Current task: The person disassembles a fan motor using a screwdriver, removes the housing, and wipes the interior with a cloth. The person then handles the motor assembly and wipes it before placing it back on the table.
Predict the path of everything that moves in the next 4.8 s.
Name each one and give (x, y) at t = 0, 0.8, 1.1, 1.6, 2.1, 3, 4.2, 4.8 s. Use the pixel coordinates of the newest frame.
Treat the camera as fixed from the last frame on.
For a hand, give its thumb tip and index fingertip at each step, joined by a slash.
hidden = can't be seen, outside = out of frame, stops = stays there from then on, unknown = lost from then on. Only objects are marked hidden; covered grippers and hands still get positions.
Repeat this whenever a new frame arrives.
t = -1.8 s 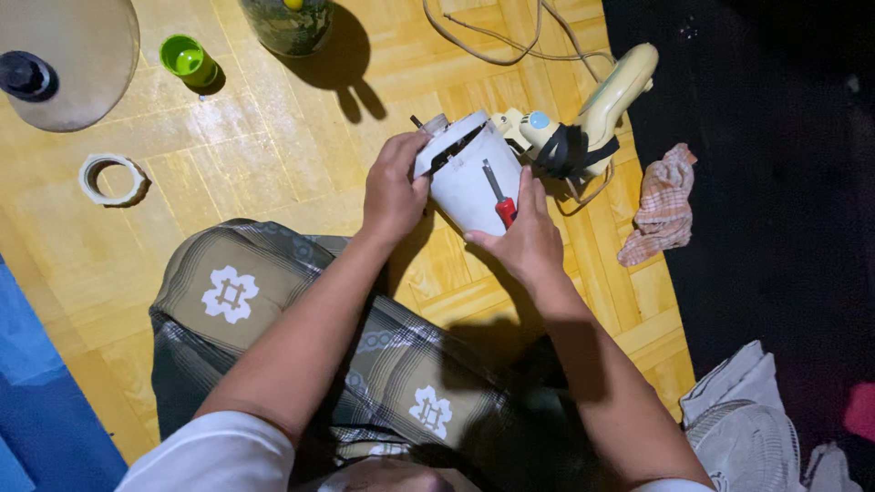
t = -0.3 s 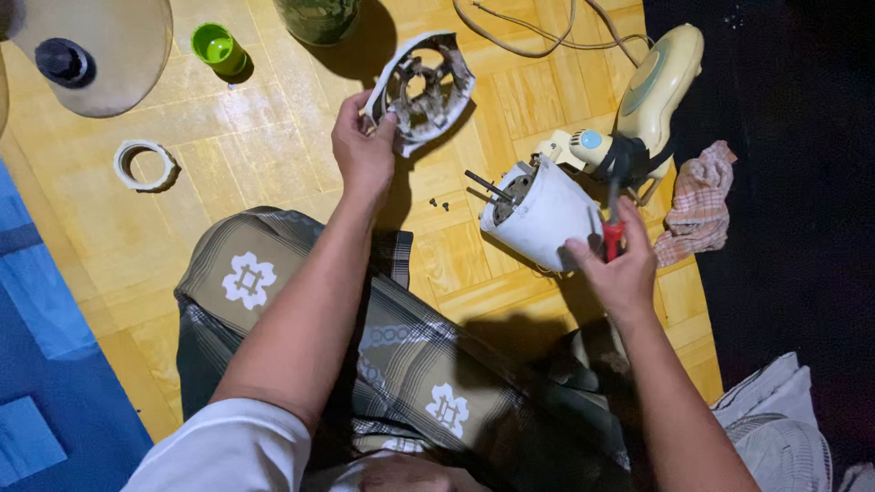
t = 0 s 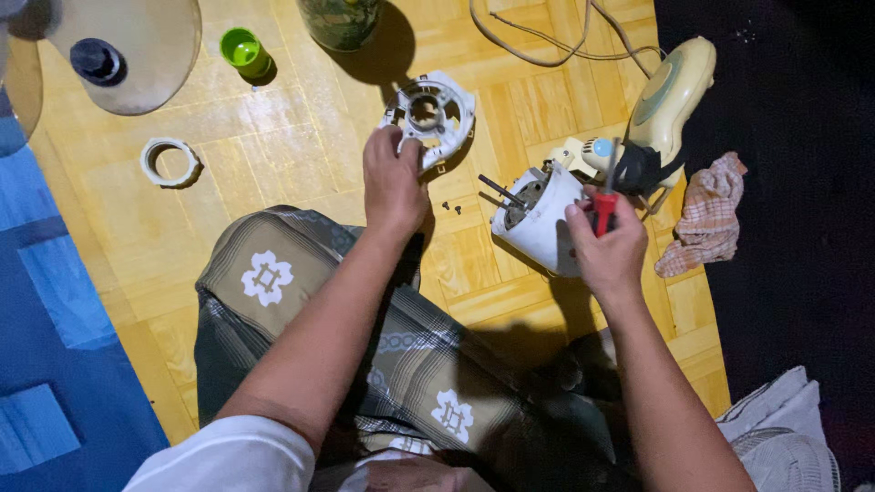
white slotted motor front cover: (431, 120) (428, 125) (438, 129) (430, 129) (438, 140) (428, 141) (417, 128) (403, 117)
red and black screwdriver: (604, 202) (533, 178) (483, 237) (493, 251) (468, 207) (454, 199) (425, 136) (474, 216)
left hand: (413, 167)/(414, 142) (443, 156)/(441, 145) (454, 162)/(449, 151) (446, 161)/(445, 153) (435, 198)/(418, 101) (405, 190)/(409, 101) (405, 182)/(389, 86) (383, 160)/(378, 147)
right hand: (571, 210)/(586, 192) (517, 199)/(528, 191) (472, 251)/(489, 260) (477, 263)/(482, 267) (461, 217)/(473, 215) (449, 204)/(453, 202) (424, 153)/(440, 150) (463, 223)/(469, 225)

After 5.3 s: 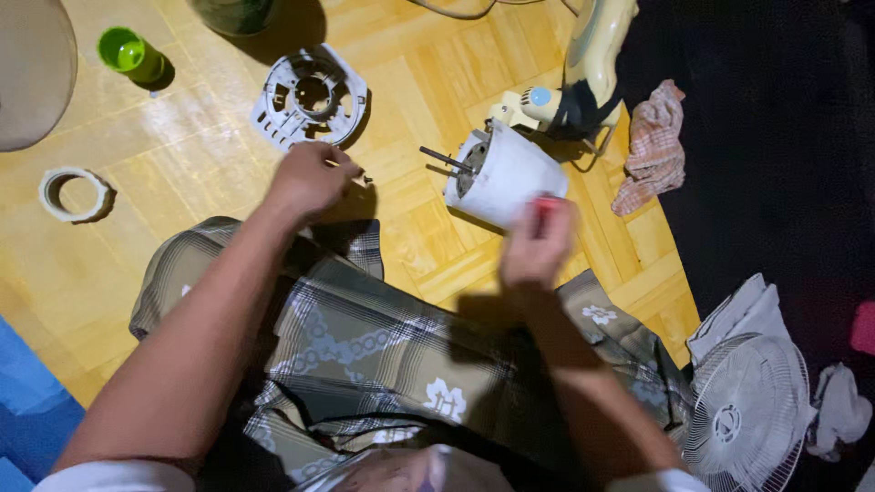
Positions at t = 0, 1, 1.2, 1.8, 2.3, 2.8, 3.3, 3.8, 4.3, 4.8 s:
white cup-shaped motor housing: (514, 178) (547, 204) (571, 218) (695, 232) (695, 230) (699, 256) (731, 260) (731, 260) (731, 260) (721, 252)
red and black screwdriver: (544, 208) hidden hidden (613, 252) stops
grey metal fan motor: (472, 164) (498, 174) (499, 174) (560, 169) stops
orange and white checked cloth: (654, 148) (654, 148) (654, 148) (654, 148) (654, 148) (654, 148) (654, 148) (654, 148) (645, 143) (702, 288)
left hand: (354, 168)/(348, 175) (415, 127)/(423, 146) (405, 117)/(414, 137) (400, 109)/(395, 129) (537, 165)/(534, 167) (572, 287)/(570, 276) (518, 270)/(501, 254) (519, 238)/(525, 225) (602, 222)/(578, 209) (724, 253)/(677, 236)
right hand: (526, 213)/(532, 213) (599, 201)/(568, 193) (626, 214)/(591, 210) (755, 230)/(700, 198) (753, 258)/(707, 248) (756, 289)/(752, 306) (646, 270)/(634, 260) (669, 242)/(671, 220) (636, 166)/(678, 134) (700, 284)/(723, 282)

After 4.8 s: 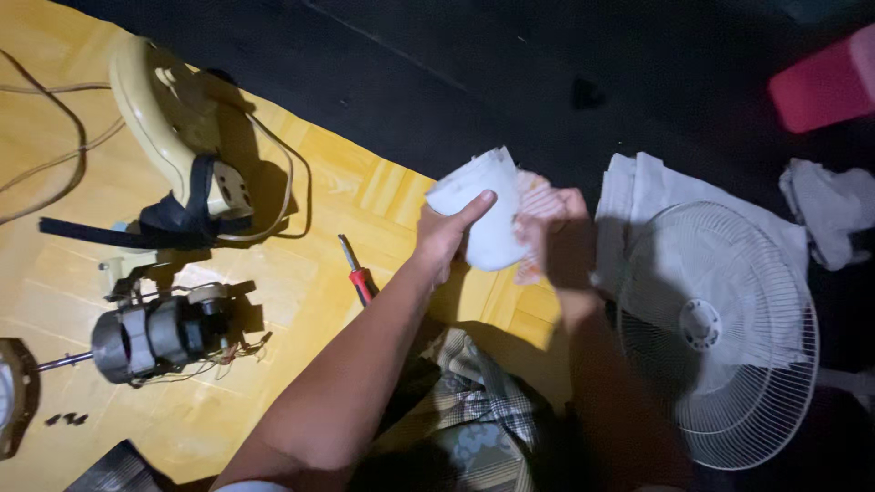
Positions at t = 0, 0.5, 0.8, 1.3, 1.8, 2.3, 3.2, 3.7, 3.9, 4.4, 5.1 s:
white cup-shaped motor housing: (481, 205) (423, 188) (404, 198) (374, 198) (394, 165) (386, 212) (376, 200) (373, 176) (378, 204) (373, 188) (369, 196)
orange and white checked cloth: (540, 216) (560, 182) (542, 191) (470, 182) (470, 146) (536, 126) (572, 87) (477, 179) (494, 154) (437, 225) (432, 207)
left hand: (493, 198)/(473, 189) (446, 252)/(356, 145) (438, 264)/(341, 153) (346, 187)/(376, 162) (342, 162)/(379, 159) (384, 287)/(350, 154) (352, 277)/(355, 146) (280, 174)/(360, 159) (303, 177)/(362, 166) (314, 168)/(356, 163) (346, 170)/(381, 167)
right hand: (531, 217)/(553, 195) (595, 152)/(572, 149) (571, 168)/(564, 153) (481, 148)/(466, 132) (454, 165)/(457, 133) (484, 156)/(480, 121) (595, 43)/(602, 30) (458, 173)/(474, 132) (445, 227)/(434, 196) (434, 208)/(425, 193) (439, 233)/(427, 213)

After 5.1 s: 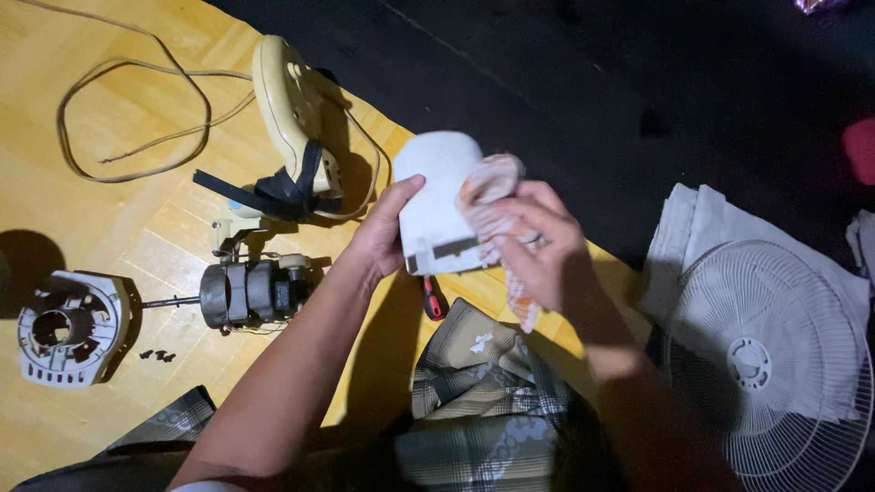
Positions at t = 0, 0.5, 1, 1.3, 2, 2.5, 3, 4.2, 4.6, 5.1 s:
white cup-shaped motor housing: (442, 201) (453, 214) (401, 168) (292, 205) (266, 326) (194, 238) (59, 260) (93, 288) (157, 252) (317, 226)
red and black screwdriver: (432, 295) (432, 295) (432, 295) (432, 295) (432, 295) (406, 315) (369, 342) (85, 434) stops
cream fan base with black strap and cord: (295, 126) (295, 126) (295, 126) (295, 126) (295, 126) (239, 92) hidden (152, 108) stops
orange and white checked cloth: (499, 219) (474, 153) (466, 123) (439, 153) (385, 205) (330, 156) (408, 232) (322, 188) (344, 271) (430, 247)
left hand: (421, 175)/(445, 177) (471, 257)/(451, 167) (436, 247)/(346, 132) (273, 240)/(219, 184) (208, 355)/(256, 314) (134, 266)/(179, 237) outside/(60, 236) outside/(63, 266) (42, 285)/(141, 239) (265, 234)/(315, 216)
right hand: (502, 243)/(492, 223) (516, 143)/(519, 148) (452, 159)/(462, 115) (422, 134)/(429, 109) (376, 179)/(380, 165) (311, 113)/(321, 108) (413, 223)/(420, 193) (348, 200)/(354, 165) (374, 239)/(382, 214) (397, 243)/(401, 226)

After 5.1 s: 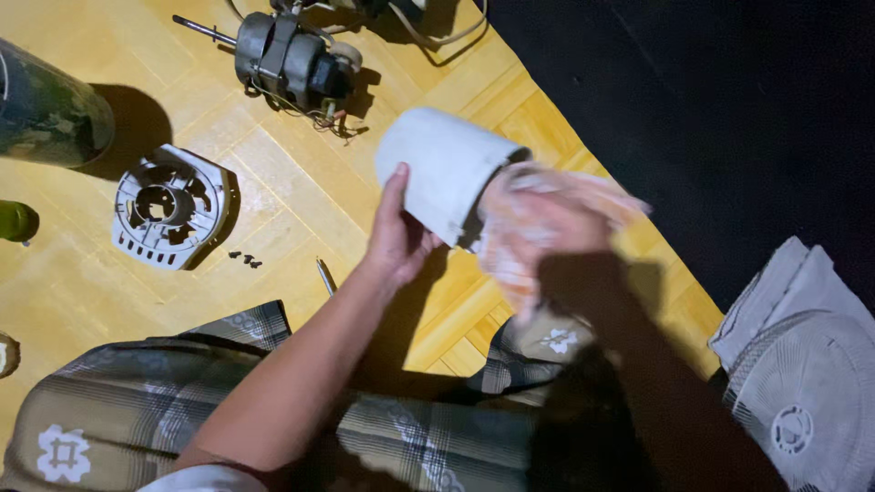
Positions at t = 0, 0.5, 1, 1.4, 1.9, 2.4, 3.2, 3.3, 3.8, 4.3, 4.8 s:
white cup-shaped motor housing: (444, 171) (454, 159) (437, 137) (436, 163) (470, 157) (420, 182) (442, 163) (454, 168) (432, 178) (457, 162) (479, 156)
orange and white checked cloth: (547, 225) (468, 251) (514, 165) (491, 109) (539, 168) (509, 185) (563, 180) (525, 187) (552, 169) (469, 238) (445, 251)
left hand: (401, 162)/(439, 162) (419, 150)/(414, 156) (444, 160)/(391, 123) (469, 218)/(399, 120) (446, 194)/(398, 110) (367, 161)/(408, 137) (365, 137)/(427, 122) (380, 147)/(448, 142) (370, 149)/(440, 142) (404, 156)/(443, 150) (411, 162)/(402, 134)
right hand: (518, 211)/(520, 197) (450, 207)/(446, 188) (462, 180)/(476, 147) (475, 150)/(485, 122) (530, 126)/(520, 109) (502, 147)/(495, 123) (575, 155)/(594, 121) (531, 161)/(548, 124) (571, 132)/(586, 93) (456, 205)/(465, 190) (462, 181)/(448, 171)

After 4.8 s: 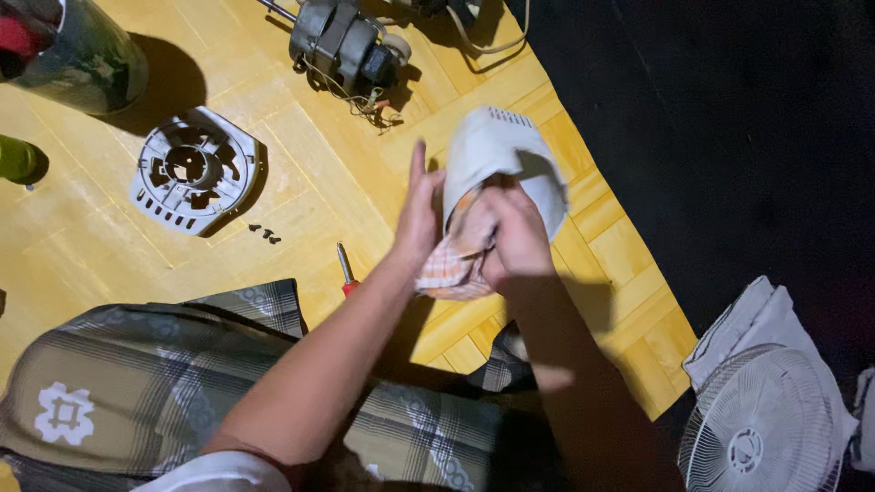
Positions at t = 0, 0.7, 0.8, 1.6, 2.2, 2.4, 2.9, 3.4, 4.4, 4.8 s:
white cup-shaped motor housing: (503, 164) (456, 161) (459, 162) (475, 178) (475, 185) (491, 193) (471, 198) (455, 196) (387, 233) (301, 258)
orange and white checked cloth: (458, 253) (660, 190) (680, 177) (523, 159) (506, 176) (548, 189) (545, 178) (562, 220) (566, 260) (566, 260)
left hand: (437, 160)/(426, 131) (393, 120)/(455, 132) (395, 120)/(458, 131) (502, 247)/(454, 131) (481, 210)/(459, 126) (491, 249)/(445, 134) (450, 187)/(435, 132) (388, 157)/(449, 170) (323, 176)/(393, 221) (300, 342)/(217, 193)
right hand: (484, 185)/(471, 175) (684, 206)/(652, 166) (757, 190)/(731, 127) (531, 151)/(532, 117) (497, 192)/(538, 122) (551, 138)/(544, 113) (530, 156)/(530, 138) (563, 216)/(577, 198) (392, 315)/(425, 180) (320, 331)/(352, 179)

